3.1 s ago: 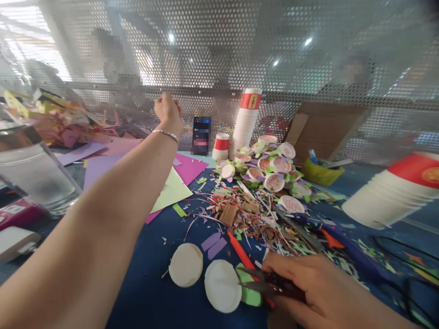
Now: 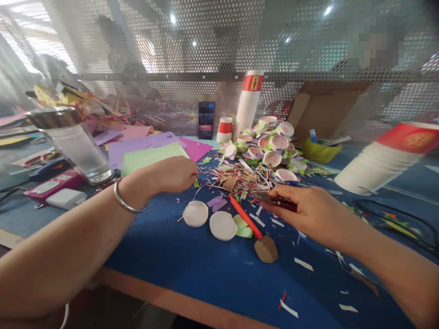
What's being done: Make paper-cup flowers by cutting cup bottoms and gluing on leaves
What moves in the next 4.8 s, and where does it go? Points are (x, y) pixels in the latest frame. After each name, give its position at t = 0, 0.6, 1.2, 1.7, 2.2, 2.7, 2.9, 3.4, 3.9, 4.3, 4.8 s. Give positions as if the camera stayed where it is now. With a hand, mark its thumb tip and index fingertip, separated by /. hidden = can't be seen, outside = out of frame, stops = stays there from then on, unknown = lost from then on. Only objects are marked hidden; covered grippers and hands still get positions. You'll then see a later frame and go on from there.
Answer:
dark red-handled scissors: (274, 200) (278, 201) (279, 198) (283, 197) (283, 197) (283, 208) (280, 212) (276, 221) (267, 222) (258, 220) (258, 220)
brown cardboard disc: (266, 249) (266, 249) (266, 249) (266, 249) (266, 249) (266, 249) (266, 249) (266, 249) (266, 249) (266, 256) (271, 271)
white paper cup bottom: (223, 226) (223, 226) (223, 226) (223, 226) (223, 226) (223, 226) (223, 226) (223, 226) (223, 226) (223, 231) (214, 234)
left hand: (195, 176)/(193, 183) (197, 170)/(203, 167) (218, 167)/(228, 158) (232, 179)/(244, 179) (203, 186)/(212, 183) (219, 187)/(218, 192) (232, 215)/(229, 206) (235, 206)/(235, 207) (214, 182)/(214, 187) (222, 221)/(221, 208) (225, 201)/(229, 203)
right hand: (259, 205)/(275, 212) (262, 204)/(275, 210) (266, 201)/(277, 207) (268, 197)/(282, 204) (270, 197)/(283, 205) (268, 209)/(284, 218) (270, 216)/(281, 220) (273, 224)/(278, 222) (271, 220)/(276, 213) (263, 249)/(276, 256) (270, 267)/(283, 267)

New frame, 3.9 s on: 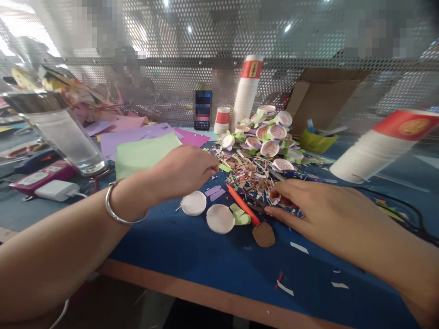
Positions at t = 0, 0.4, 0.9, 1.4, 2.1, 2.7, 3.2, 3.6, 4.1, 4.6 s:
dark red-handled scissors: (264, 209) (282, 219) stops
brown cardboard disc: (263, 235) (262, 241) (267, 254) (256, 213) (249, 238) stops
purple paper strip: (213, 191) hidden hidden hidden hidden hidden (204, 186) hidden hidden hidden
white paper cup bottom: (220, 218) (220, 219) (211, 222) stops
left hand: (211, 170)/(211, 176) (220, 209)/(219, 196) (222, 189)/(226, 192) (253, 211)/(259, 214) (220, 196)/(215, 189) (219, 191)/(218, 191) (204, 187)/(195, 185) (205, 190)/(198, 190) (215, 183)/(216, 185) (214, 193)/(212, 189)
right hand: (267, 207)/(272, 201) (260, 234)/(272, 240) (267, 251)/(278, 250) (258, 218)/(266, 227) (252, 227)/(263, 235) (251, 213)/(262, 220) (255, 210)/(263, 220) stops

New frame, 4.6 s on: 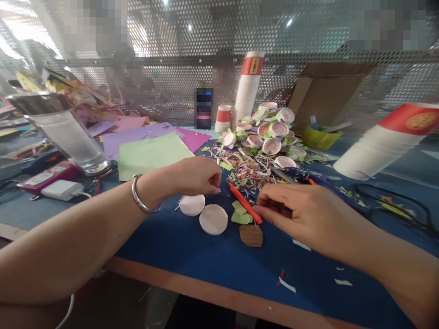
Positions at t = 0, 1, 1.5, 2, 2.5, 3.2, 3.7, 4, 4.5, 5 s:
brown cardboard disc: (251, 235) (251, 235) (251, 235) (251, 235) (251, 235) (248, 212) (249, 197) (247, 205) (215, 219) (215, 210)
purple paper strip: hidden (245, 183) (255, 193) (255, 203) (257, 194) (267, 182) (262, 186) (260, 190) stops
left hand: (216, 191)/(214, 188) (238, 188)/(244, 190) (236, 188)/(248, 193) (219, 206)/(220, 202) (240, 210)/(239, 211) (255, 225)/(259, 223) (261, 200)/(253, 187) (253, 200)/(250, 193) (221, 209)/(225, 212) (217, 213)/(215, 219)
right hand: (257, 207)/(265, 215) (260, 186)/(264, 196) (260, 186)/(265, 196) (248, 189)/(258, 193) (259, 187)/(266, 197) (276, 176)/(278, 183) (271, 177)/(275, 187) (266, 182)/(270, 192) stops

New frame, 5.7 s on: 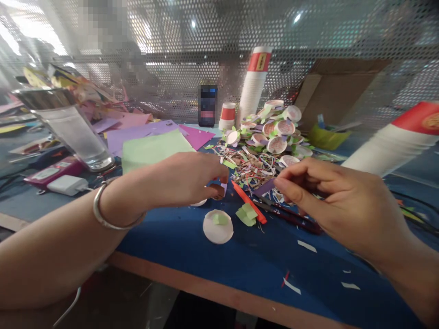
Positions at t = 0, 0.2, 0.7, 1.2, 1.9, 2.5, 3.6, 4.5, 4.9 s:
brown cardboard disc: (215, 191) hidden hidden hidden (223, 190) (219, 228) (242, 187) (254, 174) (259, 175)
purple paper strip: (265, 187) (264, 188) (265, 187) (266, 188) (266, 187) (266, 187) (264, 188) (282, 177) (285, 176)
left hand: (219, 190)/(219, 192) (221, 214)/(220, 211) (217, 214)/(213, 221) (244, 202)/(242, 205) (223, 188)/(217, 188) (220, 206)/(217, 208) (254, 182)/(251, 181) (274, 181)/(256, 171) (273, 182)/(253, 172)

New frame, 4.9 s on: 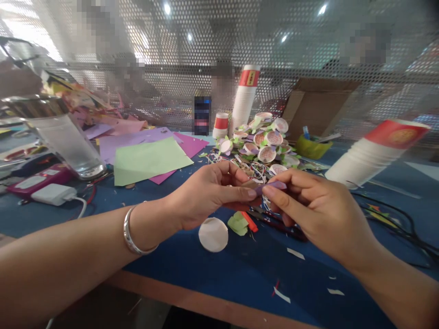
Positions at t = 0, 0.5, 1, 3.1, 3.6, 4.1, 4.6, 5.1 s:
brown cardboard disc: (248, 186) (245, 185) (243, 177) (228, 164) (231, 164) stops
purple paper strip: (272, 186) (267, 191) (259, 189) (236, 179) hidden hidden hidden hidden
blue hot glue gun: hidden hidden hidden (371, 146) (308, 167) (305, 168) stops
left hand: (261, 192)/(244, 183) (261, 195)/(248, 181) (255, 186)/(244, 172) (233, 176)/(238, 156) (237, 176)/(242, 156) stops
right hand: (263, 188)/(266, 197) (258, 193)/(261, 201) (252, 197)/(262, 212) (335, 153)/(341, 159) (283, 184)/(302, 203) (281, 183)/(283, 192) (284, 185)/(288, 195) (284, 185)/(283, 192)

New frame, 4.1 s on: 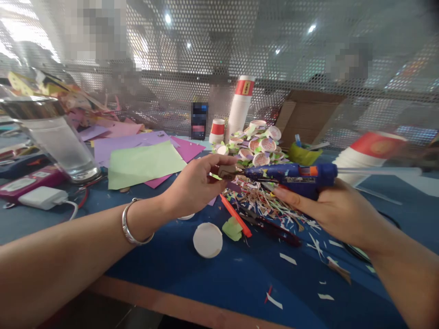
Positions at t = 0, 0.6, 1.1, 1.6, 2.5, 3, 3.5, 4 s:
brown cardboard disc: (228, 171) (227, 171) (227, 172) (228, 172) (228, 174) (230, 177) (237, 182) (244, 189)
purple paper strip: hidden hidden hidden hidden (237, 188) (240, 192) (246, 198) (253, 200)
blue hot glue gun: (295, 175) (296, 177) (296, 178) (299, 179) (304, 181) (306, 192) hidden hidden
left hand: (233, 183)/(238, 163) (231, 182)/(238, 163) (230, 182)/(239, 163) (231, 183)/(239, 165) (234, 186)/(236, 166) (238, 189)/(239, 170) (248, 197)/(245, 174) (252, 199)/(250, 179)

